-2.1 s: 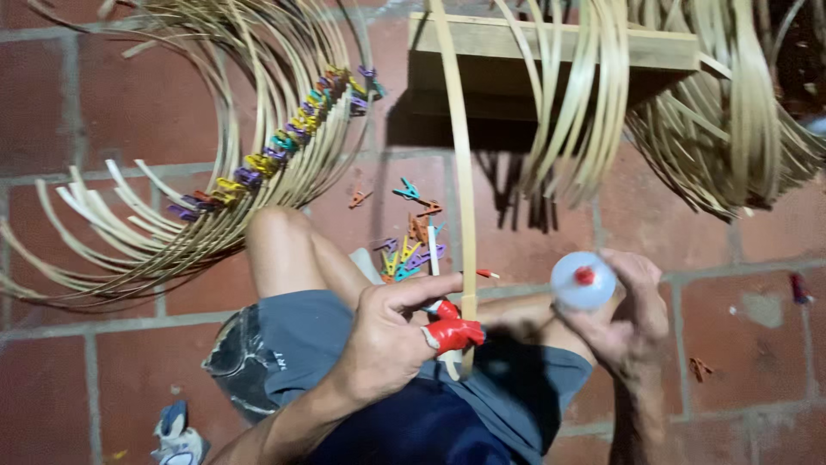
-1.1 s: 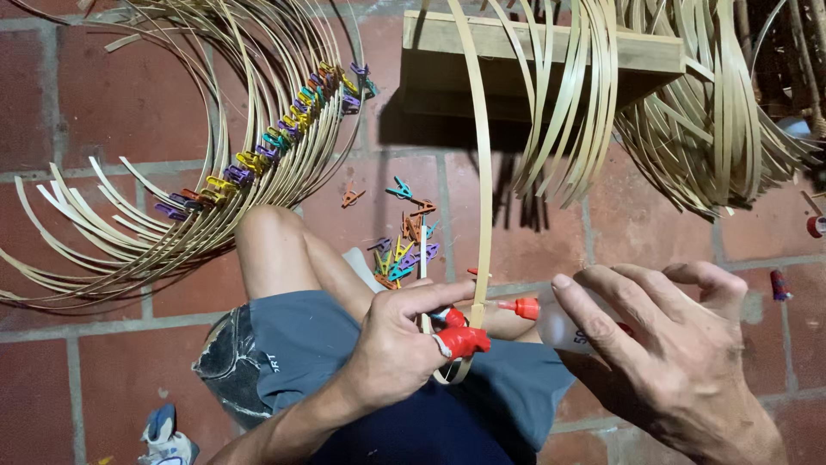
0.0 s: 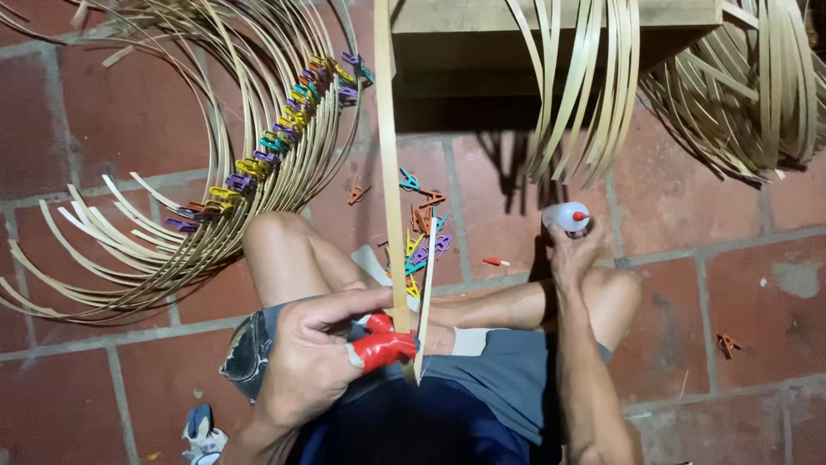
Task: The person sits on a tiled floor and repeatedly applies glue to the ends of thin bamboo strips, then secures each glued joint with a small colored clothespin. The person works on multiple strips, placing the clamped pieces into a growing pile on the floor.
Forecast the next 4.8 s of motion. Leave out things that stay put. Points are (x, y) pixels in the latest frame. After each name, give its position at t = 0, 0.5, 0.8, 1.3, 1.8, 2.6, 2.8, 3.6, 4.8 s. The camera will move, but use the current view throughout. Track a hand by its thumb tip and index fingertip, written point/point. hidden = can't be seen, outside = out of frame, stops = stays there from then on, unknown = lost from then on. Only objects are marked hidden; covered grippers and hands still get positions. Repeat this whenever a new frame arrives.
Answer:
curved bamboo strip: (395, 245) (403, 238) (404, 245) (406, 247) (407, 249) (411, 242) (409, 179) (396, 195) (142, 296)
purple clothespin: hidden hidden (457, 252) (439, 309) (426, 308) (428, 313) (439, 318) (434, 300) hidden
orange clothespin: hidden hidden hidden hidden hidden (471, 167) (348, 306) (362, 290) hidden
left hand: (397, 349)/(403, 299) (395, 353)/(396, 309) (388, 342)/(396, 300) (393, 336)/(400, 291) (392, 334)/(398, 292) (394, 343)/(388, 265) (399, 349)/(380, 253) (393, 328)/(398, 303) (174, 265)/(173, 244)
right hand: (559, 227)/(586, 219) (427, 247)/(436, 244) (461, 257)/(468, 248) (473, 321)/(454, 302) (464, 323)/(448, 294) (480, 175)/(478, 149) (370, 322)/(342, 285) (349, 249)/(332, 239) (505, 270)/(503, 258)

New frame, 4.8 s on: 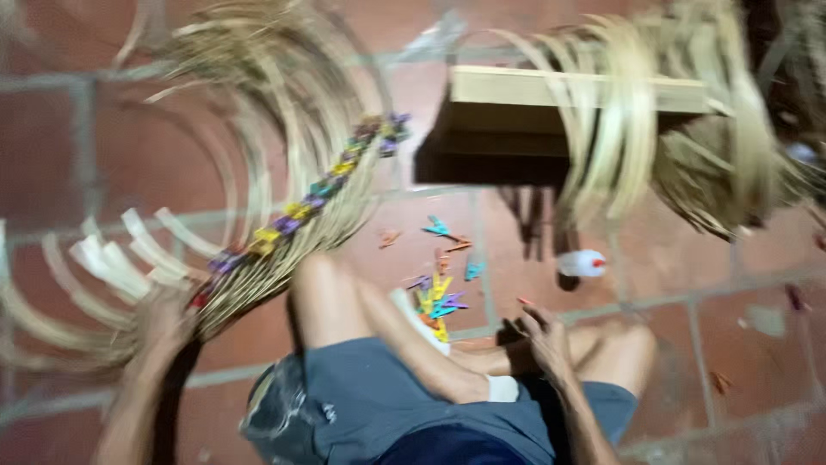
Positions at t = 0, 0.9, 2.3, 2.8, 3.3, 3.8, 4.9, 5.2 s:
curved bamboo strip: hidden (549, 116) (496, 334) (516, 291) (475, 286) (500, 285) (510, 319) (523, 304)
left hand: (197, 302)/(198, 280) (336, 307)/(323, 289) (404, 395)/(424, 355) (447, 377)/(447, 338) (435, 369)/(428, 331) (451, 371)/(460, 331) (522, 376)/(511, 316) (538, 365)/(528, 317)
right hand: (524, 315)/(521, 304) (573, 157)/(578, 152) (494, 307)/(498, 302) (592, 163)/(580, 160) (537, 153)/(518, 146) (565, 149)/(548, 146) (528, 338)/(528, 291) (540, 385)/(556, 384)

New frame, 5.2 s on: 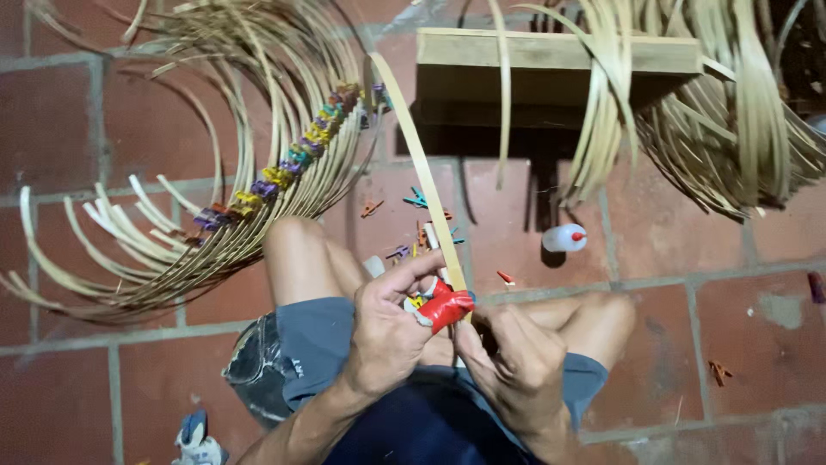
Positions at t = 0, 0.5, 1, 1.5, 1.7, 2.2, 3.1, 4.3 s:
glue bottle with red nozzle: (564, 239) (564, 239) (564, 239) (570, 236) (560, 272) (533, 308) (548, 310) (556, 233)
curved bamboo strip: (448, 245) (462, 255) (443, 251) (416, 263) (439, 261) (454, 266) (453, 267) (400, 249)
left hand: (458, 302)/(456, 259) (471, 315)/(471, 274) (457, 324)/(454, 283) (433, 336)/(424, 286) (453, 348)/(443, 294) (464, 353)/(451, 296) (466, 352)/(455, 292) (395, 325)/(400, 290)
right hand: (461, 323)/(475, 321) (467, 325)/(477, 321) (538, 247)/(570, 240) (555, 242)/(586, 225) (548, 294)/(589, 249) (533, 341)/(525, 281) (548, 334)/(516, 287) (452, 236)/(444, 218)

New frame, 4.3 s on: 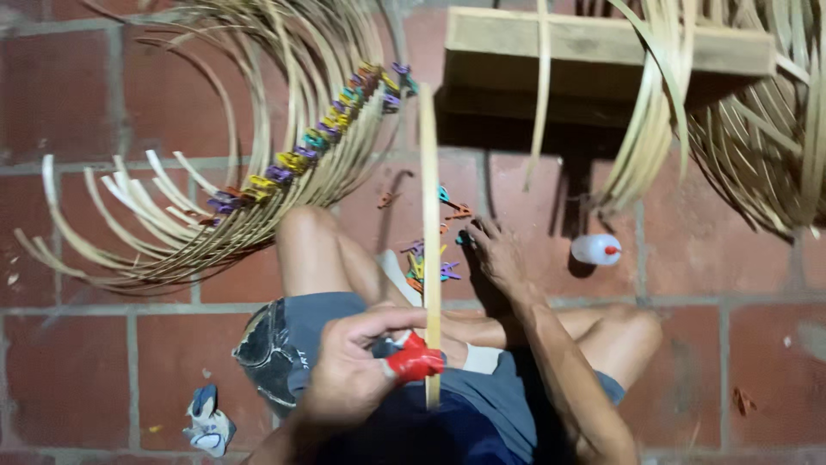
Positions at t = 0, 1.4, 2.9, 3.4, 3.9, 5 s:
curved bamboo strip: (432, 278) (385, 287) (392, 352) (67, 232) (180, 269) hidden
curved bamboo strip: (543, 78) (543, 78) (543, 78) (543, 78) (543, 78) (361, 226)
teal clothespin: (462, 240) (440, 336) (478, 359) (135, 175) hidden hidden
purple clothespin: hidden hidden (352, 338) (51, 193) (208, 224) hidden
left hand: (424, 362)/(430, 322) (370, 386)/(381, 341) (376, 385)/(385, 377) (62, 206)/(78, 195) (199, 247)/(210, 231) (300, 80)/(336, 75)
right hand: (479, 249)/(471, 230) (479, 254)/(479, 264) (373, 334)/(289, 284) (524, 275)/(525, 262) (522, 295)/(517, 290) (457, 325)/(461, 323)

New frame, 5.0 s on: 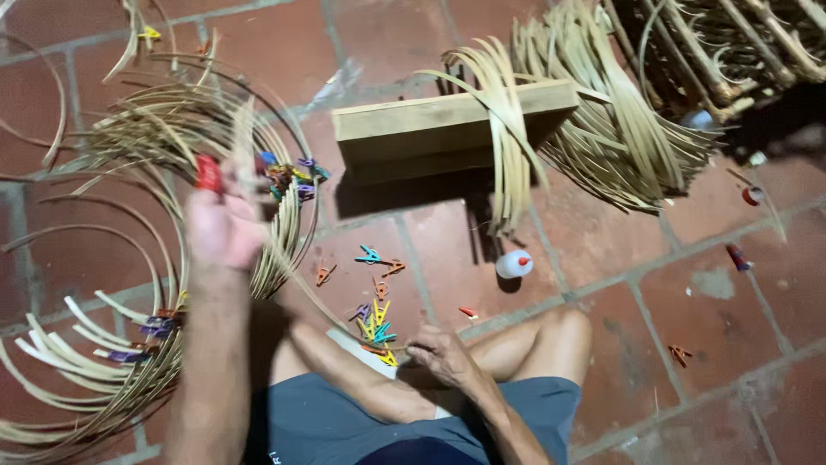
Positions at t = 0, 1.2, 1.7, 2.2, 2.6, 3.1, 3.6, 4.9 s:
glue bottle with red nozzle: (514, 265) (514, 265) (514, 265) (514, 265) (514, 265) (514, 265) (514, 265) (426, 327)
curved bamboo strip: (294, 278) (422, 236) (385, 253) (390, 260) (390, 264) (383, 280) (386, 289) (383, 294)
left hand: (207, 160)/(241, 150) (377, 344)/(373, 300) (368, 338)/(358, 298) (371, 338)/(365, 303) (377, 340)/(370, 304) (389, 338)/(382, 294) (399, 349)/(387, 307) (394, 387)/(375, 336)
right hand: (411, 350)/(414, 347) (413, 236)/(409, 227) (378, 256)/(378, 255) (381, 268)/(385, 268) (383, 300)/(377, 266) (384, 310)/(368, 272) (506, 284)/(516, 275) (458, 348)/(441, 295)

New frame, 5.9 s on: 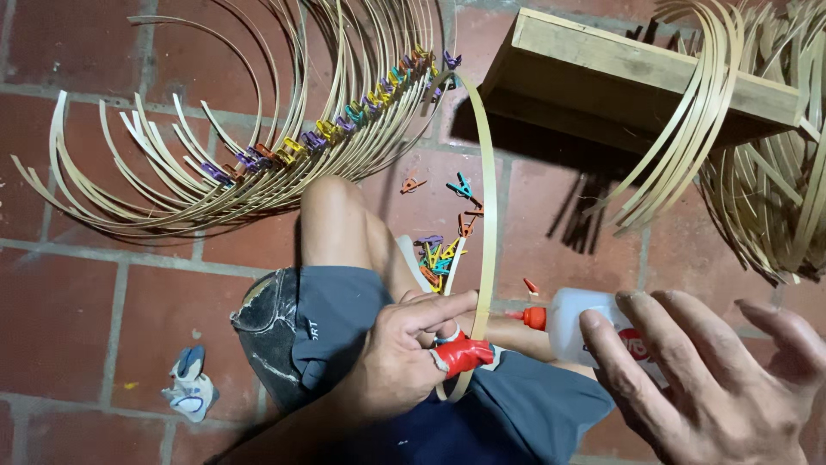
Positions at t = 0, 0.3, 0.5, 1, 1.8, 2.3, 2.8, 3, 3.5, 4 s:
glue bottle with red nozzle: (596, 329) (604, 279) (608, 256) (598, 258) (598, 258) (598, 258) (598, 258) (598, 258) (598, 258) hidden
curved bamboo strip: (488, 258) (477, 256) (455, 253) (448, 249) (491, 249) (525, 265) (526, 260) (481, 231) (530, 266) (570, 212)
orange clothespin: hidden hidden hidden (491, 213) (525, 255) (527, 338) (544, 329) (522, 306) (521, 322) (515, 336)
orange clothespin: hidden hidden hidden (517, 236) (517, 236) (517, 236) (517, 236) (517, 236) (489, 260) (462, 283)
left hand: (479, 359)/(478, 298) (469, 350)/(470, 291) (442, 336)/(447, 282) (428, 325)/(446, 283) (477, 338)/(480, 292) (492, 364)/(498, 320) (475, 351)/(500, 305) (465, 341)/(464, 292) (472, 339)/(484, 293) (463, 347)/(462, 339)
right hand: (603, 348)/(592, 316) (589, 299)/(630, 248) (588, 261)/(623, 248) (531, 268)/(534, 259) (532, 264)/(530, 243) (539, 357)/(544, 335) (582, 287)/(569, 268) (542, 263)/(534, 275) (527, 246)/(522, 242) (465, 314)/(457, 272)

